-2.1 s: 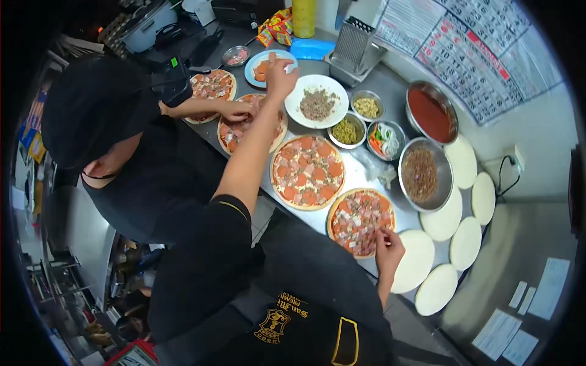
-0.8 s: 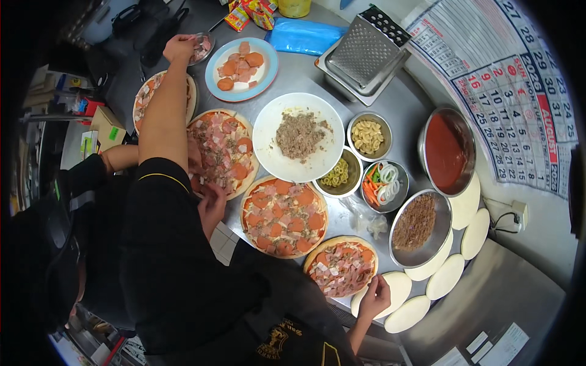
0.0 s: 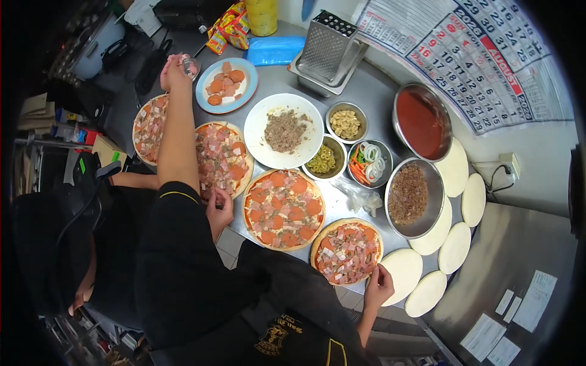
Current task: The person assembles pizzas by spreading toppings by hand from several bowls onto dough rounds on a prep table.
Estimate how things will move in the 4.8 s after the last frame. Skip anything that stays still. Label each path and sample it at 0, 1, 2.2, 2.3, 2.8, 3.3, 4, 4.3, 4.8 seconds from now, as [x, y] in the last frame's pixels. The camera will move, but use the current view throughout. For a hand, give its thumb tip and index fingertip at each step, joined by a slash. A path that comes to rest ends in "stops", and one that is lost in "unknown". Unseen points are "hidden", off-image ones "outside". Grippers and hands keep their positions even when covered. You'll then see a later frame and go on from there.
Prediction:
handful of pink bacon pieces: [184, 63] [345, 289] [370, 276] [369, 277] [310, 251] [285, 241] [297, 235] [291, 236] [267, 209]
left hand: [178, 57]/[174, 57] [341, 282]/[346, 277] [329, 239]/[329, 230] [338, 254]/[341, 241] [304, 249]/[305, 239] [281, 242]/[286, 236] [271, 232]/[271, 227] [272, 231]/[271, 219] [257, 208]/[256, 201]
right hand: [377, 267]/[379, 265] [354, 273]/[344, 267] [373, 272]/[373, 267] [369, 271]/[368, 268] [310, 249]/[313, 251] [288, 240]/[292, 241] [297, 234]/[300, 229] [295, 233]/[293, 222] [265, 212]/[267, 207]

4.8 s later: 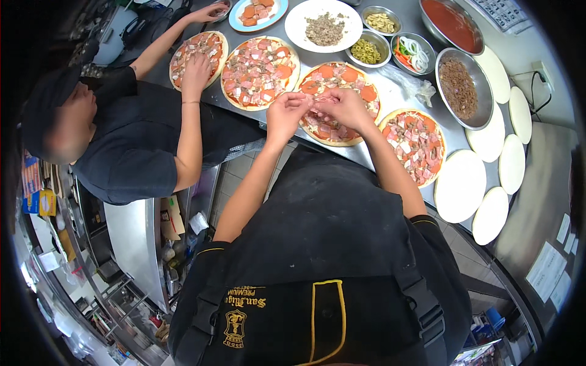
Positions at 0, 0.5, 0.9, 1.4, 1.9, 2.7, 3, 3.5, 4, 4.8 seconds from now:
handful of pink bacon pieces: [320, 100] [324, 113] [321, 112] [322, 114] [336, 101] [312, 86] [320, 79] [341, 69] [341, 70] [350, 75]
left hand: [309, 103]/[306, 99] [315, 115]/[312, 110] [309, 114]/[305, 112] [311, 111]/[304, 107] [321, 128]/[319, 120] [316, 118]/[313, 113] [312, 92]/[311, 88] [314, 81]/[311, 77] [317, 120]/[315, 110] [331, 106]/[327, 96]
right hand: [318, 105]/[319, 103] [322, 116]/[323, 114] [320, 116]/[323, 115] [325, 122]/[328, 117] [334, 97]/[329, 94] [311, 90]/[313, 85] [321, 80]/[323, 77] [342, 71]/[343, 67] [340, 73]/[342, 70] [351, 75]/[352, 72]

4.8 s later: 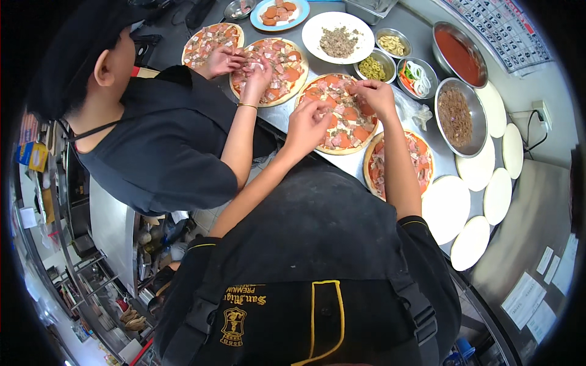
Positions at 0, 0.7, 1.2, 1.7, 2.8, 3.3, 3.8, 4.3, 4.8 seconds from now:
handful of pink bacon pieces: [353, 89] [363, 97] [376, 109] [372, 128] [353, 134] [353, 133] [354, 134] [358, 109] [344, 94]
left hand: [330, 114]/[328, 104] [357, 91]/[352, 86] [323, 115]/[320, 108] [310, 139]/[310, 134] [352, 134]/[351, 132] [351, 133]/[347, 134] [338, 122]/[340, 117] [328, 145]/[331, 141] [306, 167]/[308, 167]
right hand: [354, 89]/[356, 87] [366, 102]/[368, 101] [377, 109]/[380, 107] [374, 128]/[378, 126] [356, 140]/[354, 140] [354, 138]/[355, 135] [355, 137]/[359, 133] [359, 112]/[361, 107] [347, 94]/[346, 92]

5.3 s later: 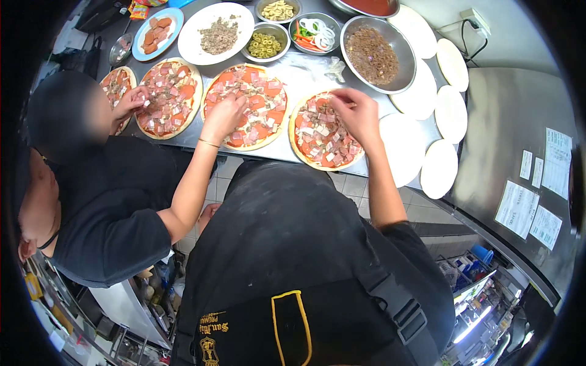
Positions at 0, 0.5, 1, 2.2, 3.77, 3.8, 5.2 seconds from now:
handful of sliced mushrooms: [277, 10] [277, 10] [277, 10] [277, 10] [277, 10] [277, 10] [336, 108]
left hand: [223, 205]/[221, 202] [231, 219]/[225, 209] [238, 116]/[233, 104] [214, 18]/[209, 14] [270, 2]/outside [270, 2]/outside [334, 57]/[336, 52]
right hand: [332, 101]/[333, 94] [361, 124]/[363, 122] [363, 119]/[365, 118] [356, 131]/[359, 130] [361, 137]/[363, 134] [361, 137]/[363, 134] [349, 91]/[341, 91]

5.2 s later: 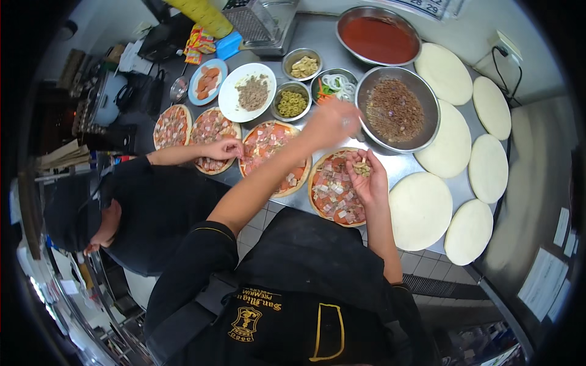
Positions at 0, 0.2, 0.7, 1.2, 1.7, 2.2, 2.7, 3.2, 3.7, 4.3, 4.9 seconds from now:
handful of sliced mushrooms: [363, 167] [364, 180] [366, 194] [360, 164] [342, 178] [335, 193] [310, 226] [319, 213] [323, 191] [316, 184] [316, 186]
left hand: [351, 120]/[354, 114] [311, 67]/[312, 60] [301, 60]/[303, 53] [312, 62]/[312, 57] [344, 190]/[354, 174] [314, 183]/[329, 184] [313, 207]/[326, 212] [314, 203]/[326, 206] [313, 188]/[324, 187] [319, 191]/[322, 188] [321, 194]/[319, 192]
right hand: [371, 153]/[362, 152] [372, 163]/[362, 165] [376, 179]/[367, 179] [369, 151]/[359, 151] [353, 166]/[344, 161] [333, 189]/[328, 187] [307, 234]/[303, 223] [322, 219]/[320, 211] [335, 198]/[333, 188] [330, 187]/[331, 181] [321, 175]/[324, 168]

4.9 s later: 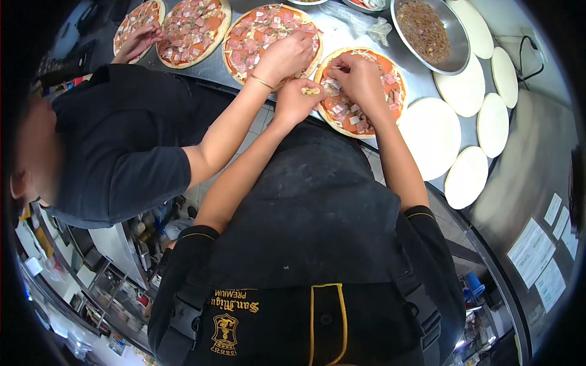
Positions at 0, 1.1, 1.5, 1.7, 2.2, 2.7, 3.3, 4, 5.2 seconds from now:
handful of sliced mushrooms: [311, 91] [314, 98] [321, 102] [338, 94] [340, 98] [346, 97] [345, 102] [352, 110] [357, 113]
left hand: [325, 95]/[321, 94] [324, 100]/[326, 95] [336, 102]/[337, 98] [351, 93]/[355, 87] [349, 86]/[357, 87] [358, 102]/[360, 95] [357, 110]/[360, 102] [360, 114]/[362, 111] [360, 120]/[357, 116]
right hand: [332, 71]/[336, 65] [372, 57]/[367, 50] [383, 62]/[382, 57] [368, 85]/[368, 80] [395, 80]/[399, 77] [372, 105]/[371, 101] [394, 103]/[395, 101] [375, 120]/[374, 114] [384, 130]/[386, 125]

